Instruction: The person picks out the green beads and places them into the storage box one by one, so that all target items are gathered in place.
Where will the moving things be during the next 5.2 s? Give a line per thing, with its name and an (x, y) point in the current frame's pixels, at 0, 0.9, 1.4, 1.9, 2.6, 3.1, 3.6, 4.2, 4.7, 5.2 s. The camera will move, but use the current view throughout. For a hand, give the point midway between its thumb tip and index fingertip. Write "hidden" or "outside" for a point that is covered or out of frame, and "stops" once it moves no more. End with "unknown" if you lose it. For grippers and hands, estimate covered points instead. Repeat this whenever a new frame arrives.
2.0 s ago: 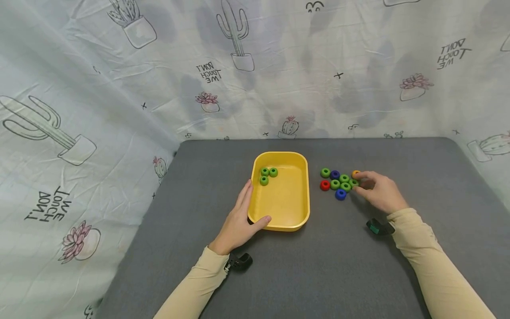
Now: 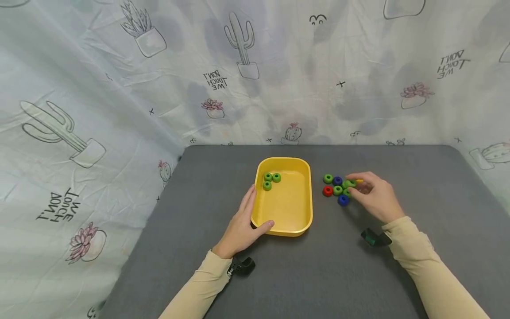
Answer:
green bead: (350, 183) (312, 180) (291, 176) (280, 173) (276, 178) (276, 182) stops
right hand: (346, 184) (310, 182) (288, 178) (276, 174) (272, 180) (272, 184) (272, 184) (275, 173) (293, 176) (314, 183)

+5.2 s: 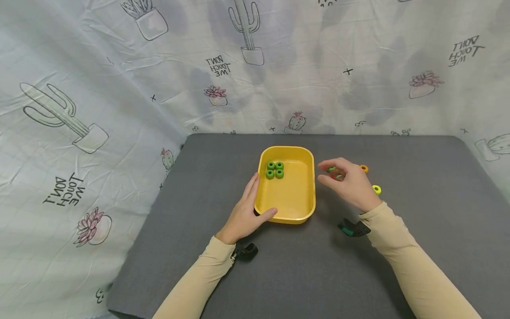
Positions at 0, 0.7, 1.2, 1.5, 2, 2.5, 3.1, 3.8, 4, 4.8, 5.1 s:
green bead: (351, 183) (351, 183) (351, 183) (351, 183) (351, 182) (354, 184) (356, 186) (354, 181) (351, 179) (328, 180) (310, 177)
right hand: (318, 173) (352, 169) (349, 176) (348, 179) (348, 184) (349, 187) (350, 189) (350, 183) (347, 181) (325, 182) (308, 180)

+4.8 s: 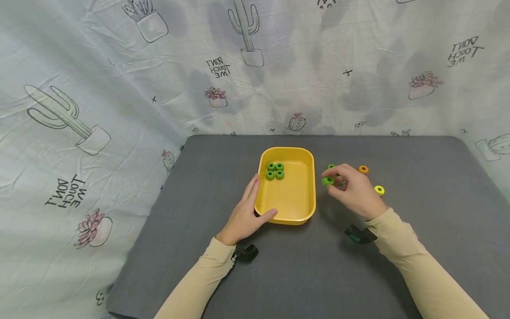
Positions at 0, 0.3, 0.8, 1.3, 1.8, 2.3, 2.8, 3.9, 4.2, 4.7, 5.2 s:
green bead: (328, 181) (310, 178) (287, 171) (275, 170) (269, 178) (269, 181) stops
right hand: (324, 183) (308, 180) (282, 173) (271, 172) (266, 180) (265, 181) (266, 177) (298, 175) (314, 173) (338, 165) (347, 166)

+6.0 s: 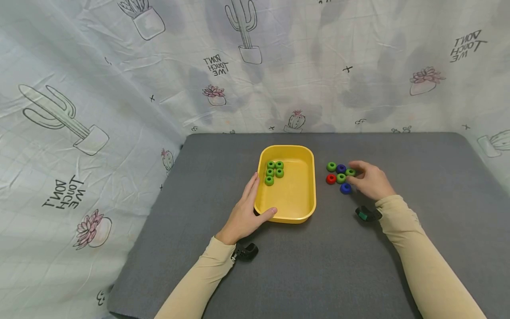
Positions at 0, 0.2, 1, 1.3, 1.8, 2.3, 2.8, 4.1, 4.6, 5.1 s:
green bead: (351, 173) (351, 173) (351, 176) (351, 175) (345, 169) (328, 171) (309, 179) (280, 172) (279, 179) (278, 180)
right hand: (346, 172) (346, 173) (348, 176) (348, 175) (343, 168) (326, 172) (307, 179) (276, 173) stops

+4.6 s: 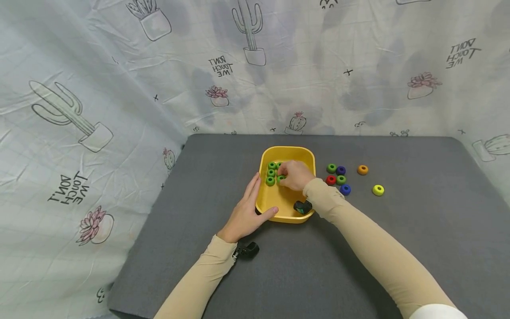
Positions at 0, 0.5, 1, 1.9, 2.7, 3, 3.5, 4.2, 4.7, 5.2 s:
right hand: (277, 179) (277, 177) (276, 177) (284, 169) (326, 170) (340, 169) (340, 176) stops

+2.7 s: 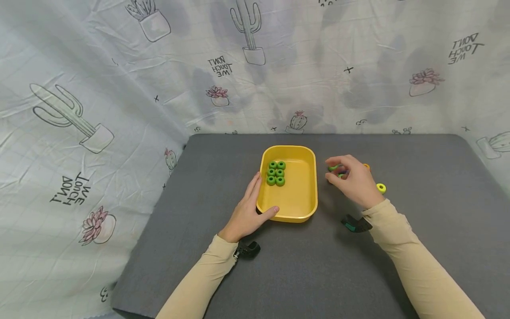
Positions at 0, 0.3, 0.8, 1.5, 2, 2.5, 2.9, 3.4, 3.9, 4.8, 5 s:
green bead: (342, 178) (342, 178) (342, 178) (342, 178) (341, 180) (342, 178) (342, 174) (327, 174) (305, 176) (275, 173) (272, 175)
right hand: (326, 169) (340, 169) (340, 175) (337, 180) (339, 181) (340, 179) (339, 175) (324, 176) (302, 178) (272, 175) (268, 177)

